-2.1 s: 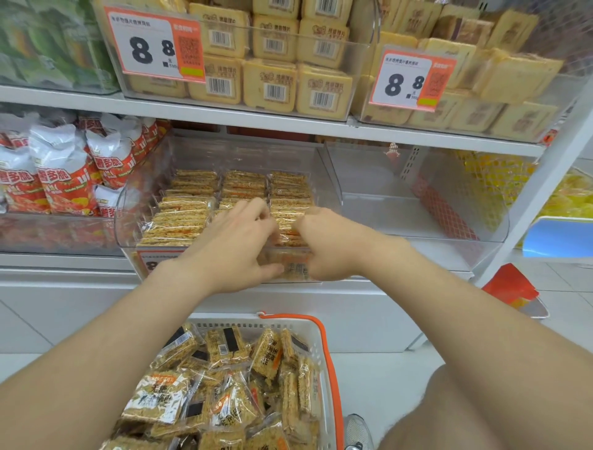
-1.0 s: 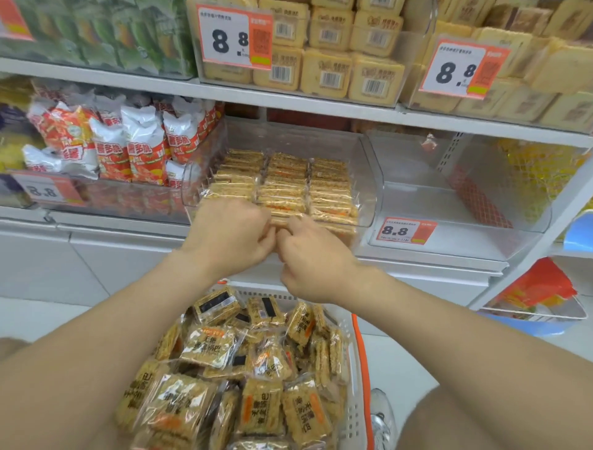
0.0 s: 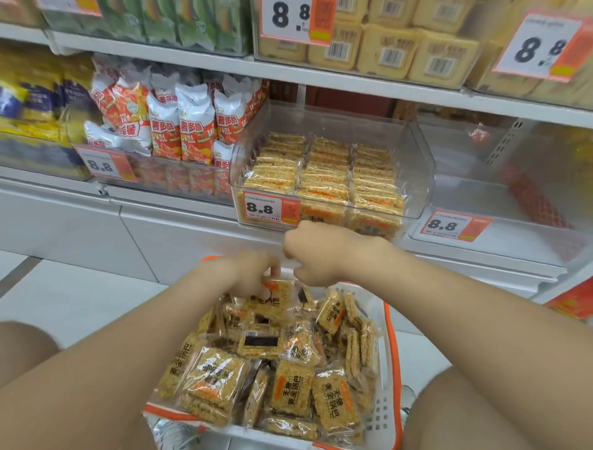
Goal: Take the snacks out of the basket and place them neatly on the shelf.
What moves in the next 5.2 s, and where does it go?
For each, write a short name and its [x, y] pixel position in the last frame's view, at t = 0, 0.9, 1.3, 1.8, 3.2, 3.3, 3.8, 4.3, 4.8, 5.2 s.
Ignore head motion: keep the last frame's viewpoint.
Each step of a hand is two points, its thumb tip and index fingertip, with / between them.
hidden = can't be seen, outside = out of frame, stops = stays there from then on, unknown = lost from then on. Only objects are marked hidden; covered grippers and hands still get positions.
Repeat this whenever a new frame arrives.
clear packet of golden rice crackers: [271, 299] [291, 154] [298, 121] [286, 115] [288, 115] [288, 115] [288, 115] [288, 115] [288, 115] hidden
clear packet of golden rice crackers: hidden [200, 307] [200, 307] [200, 307] [195, 317] [196, 318] [263, 261] [290, 155] [309, 129] [299, 115]
left hand: [266, 293]/[273, 279] [259, 136]/[266, 111] [292, 167]/[281, 167] [290, 170]/[282, 168] [197, 312]/[205, 289] [196, 310]/[204, 290] [262, 248]/[264, 229] [269, 150]/[266, 140] [263, 142]/[265, 141] [287, 171]/[280, 178]
right hand: [306, 261]/[311, 262] [302, 146]/[314, 133] [308, 119]/[320, 114] [311, 115]/[310, 111] [250, 258]/[258, 263] [255, 256]/[264, 262] [251, 245]/[289, 231] [320, 146]/[315, 157] [327, 127]/[332, 133] [322, 125]/[323, 119]

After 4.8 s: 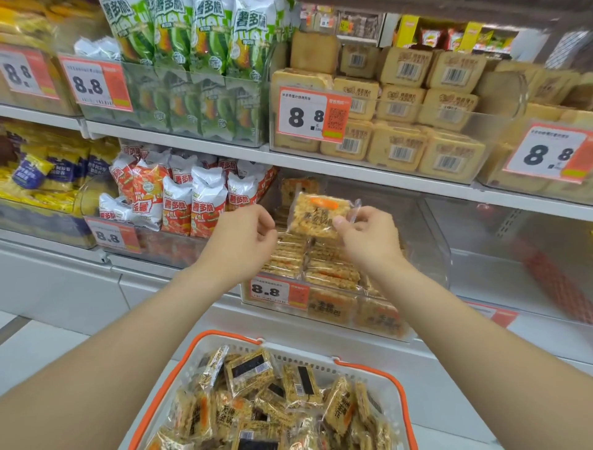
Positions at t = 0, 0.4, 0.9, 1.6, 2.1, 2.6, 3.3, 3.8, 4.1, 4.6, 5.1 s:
clear packet of golden rice crackers: [320, 216] [309, 197] [295, 195] [292, 200] stops
clear packet of golden rice crackers: outside outside outside outside outside outside outside [252, 364] [255, 293] [279, 241] [305, 199]
left hand: [273, 228]/[275, 227] [296, 254]/[288, 260] [295, 257]/[290, 256] [263, 248]/[274, 255] [203, 393]/[223, 406] [169, 444]/[192, 422] outside/[182, 417] [272, 328]/[271, 313] [256, 250]/[250, 256] [258, 221]/[246, 210] [288, 254]/[274, 261]
right hand: [337, 214]/[343, 220] [331, 206]/[332, 201] [316, 202]/[318, 194] [304, 222]/[302, 229] [277, 404]/[284, 414] [266, 409]/[275, 422] [271, 409]/[283, 422] [275, 338]/[273, 321] [275, 282]/[274, 274] [302, 223]/[304, 232] [323, 197]/[328, 203]

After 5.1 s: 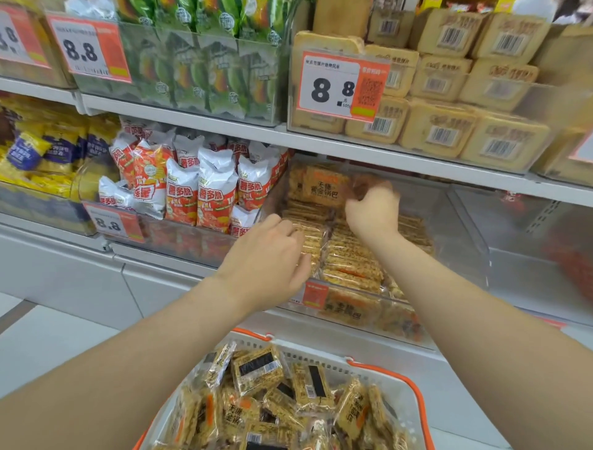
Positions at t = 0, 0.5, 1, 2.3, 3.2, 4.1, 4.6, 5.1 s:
clear packet of golden rice crackers: [324, 187] [311, 188] [313, 188] [313, 188] [313, 188] [313, 188] hidden hidden
clear packet of golden rice crackers: hidden hidden hidden outside [292, 283] [322, 197] [307, 193] [308, 196]
left hand: [306, 249]/[290, 256] [307, 251]/[300, 265] [315, 252]/[305, 252] outside/[259, 424] [262, 270]/[284, 263] [304, 245]/[302, 247] [309, 248]/[304, 250] [313, 243]/[303, 248]
right hand: [344, 185]/[349, 193] [340, 187]/[336, 174] [339, 213]/[337, 195] [304, 409]/[319, 425] [323, 261]/[326, 241] [341, 197]/[347, 199] [326, 196]/[333, 172] [326, 206]/[334, 161]

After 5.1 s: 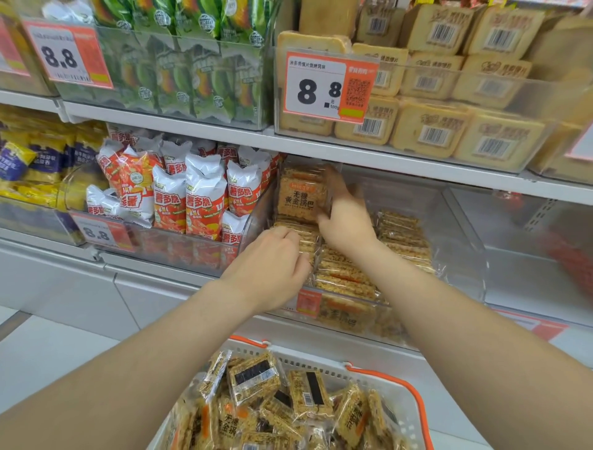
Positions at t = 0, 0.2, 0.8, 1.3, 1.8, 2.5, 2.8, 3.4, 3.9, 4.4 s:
clear packet of golden rice crackers: outside outside outside outside outside [288, 327] [308, 266] [305, 209] [298, 206] [299, 204]
left hand: [305, 248]/[296, 253] [304, 250]/[298, 248] [243, 397]/[231, 394] outside [256, 445]/[269, 438] [271, 280]/[275, 290] [280, 245]/[273, 242] [306, 265]/[294, 279] [304, 265]/[291, 278] [300, 263]/[292, 266]
right hand: [319, 209]/[326, 163] [328, 201]/[331, 193] [298, 387]/[298, 386] [275, 439]/[265, 428] [290, 434]/[314, 430] [314, 317]/[320, 330] [330, 248]/[327, 257] [319, 199]/[328, 188] [323, 218]/[313, 199] [331, 233]/[315, 218]

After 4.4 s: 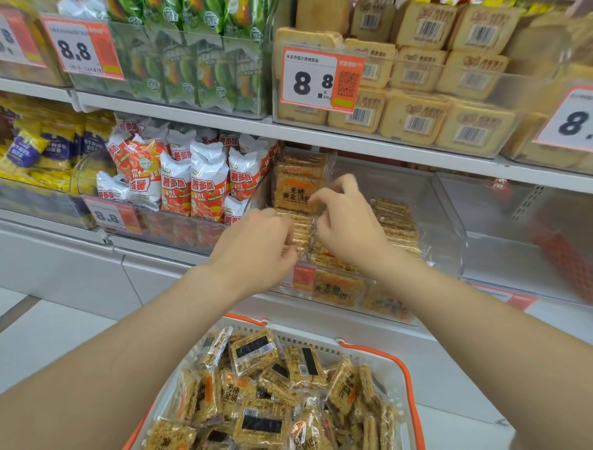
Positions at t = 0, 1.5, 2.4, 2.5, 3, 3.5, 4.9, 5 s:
clear packet of golden rice crackers: hidden [298, 394] [317, 231] [314, 232] [299, 232] [308, 198] [296, 197] [296, 197]
left hand: [296, 241]/[289, 244] [295, 355]/[299, 362] [279, 236]/[285, 233] [283, 236]/[291, 235] [269, 215]/[265, 204] [260, 249]/[275, 251] [289, 318]/[268, 325] [292, 361]/[277, 366]
right hand: [325, 216]/[310, 202] [328, 349]/[339, 354] [314, 244]/[336, 224] [308, 248]/[321, 222] [313, 228]/[327, 216] [319, 200]/[334, 190] [312, 326]/[329, 333] [323, 357]/[342, 366]

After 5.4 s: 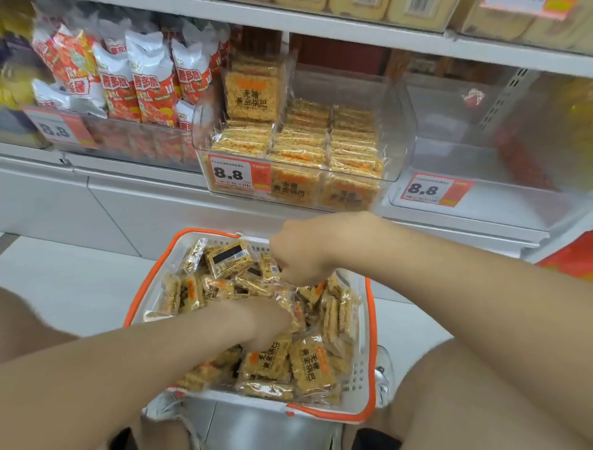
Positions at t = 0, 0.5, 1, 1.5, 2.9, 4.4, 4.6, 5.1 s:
clear packet of golden rice crackers: [271, 331] [283, 320] [262, 205] [250, 137] [239, 101] [248, 109] stops
clear packet of golden rice crackers: [311, 363] [311, 363] [311, 363] hidden hidden [320, 380] [319, 345] [291, 191]

